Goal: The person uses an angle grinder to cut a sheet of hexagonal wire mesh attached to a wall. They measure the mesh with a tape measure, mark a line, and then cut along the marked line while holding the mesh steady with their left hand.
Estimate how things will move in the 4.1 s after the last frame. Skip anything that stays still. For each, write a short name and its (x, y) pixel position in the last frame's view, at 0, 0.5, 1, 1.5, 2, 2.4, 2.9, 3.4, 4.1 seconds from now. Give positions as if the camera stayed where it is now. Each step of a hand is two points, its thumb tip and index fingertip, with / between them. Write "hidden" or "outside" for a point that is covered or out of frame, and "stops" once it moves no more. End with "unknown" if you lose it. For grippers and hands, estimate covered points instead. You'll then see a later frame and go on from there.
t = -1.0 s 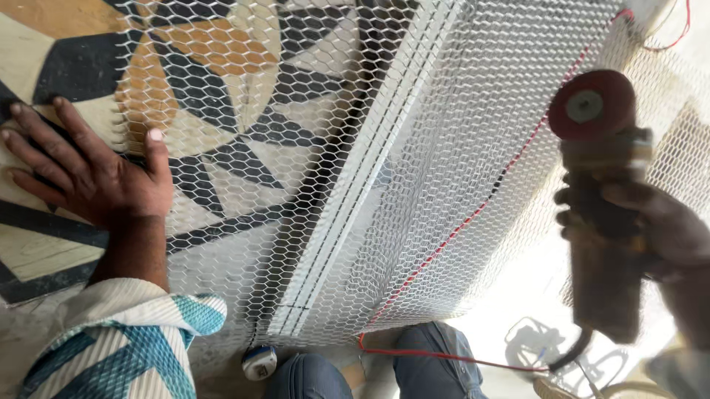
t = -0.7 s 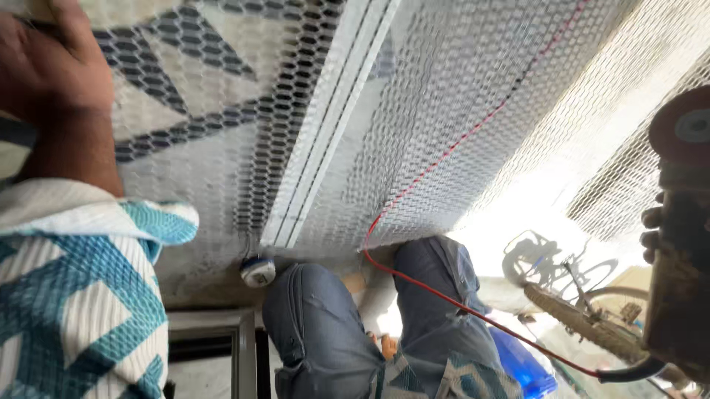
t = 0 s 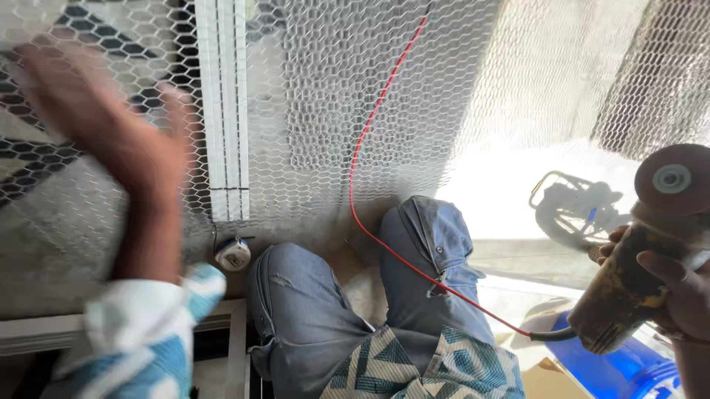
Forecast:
angle grinder with red cord: (643, 255) (645, 271) (682, 247) hidden hidden hidden (554, 33) outside outside
hexagonal wire mesh sheet: (344, 100) (331, 92) (342, 107) (361, 74) (343, 22) (336, 1) (335, 22) stops
left hand: (195, 57)/outside (363, 190)/(354, 191) (363, 222)/(364, 219) (359, 219)/(365, 215) (338, 205)/(340, 201) (237, 146)/(222, 141) outside outside outside
right hand: (644, 259)/(630, 240) (674, 253)/(650, 235) (676, 245)/(678, 233) (693, 226)/(693, 212) outside (654, 46)/(651, 21) (538, 50)/(524, 26) outside outside

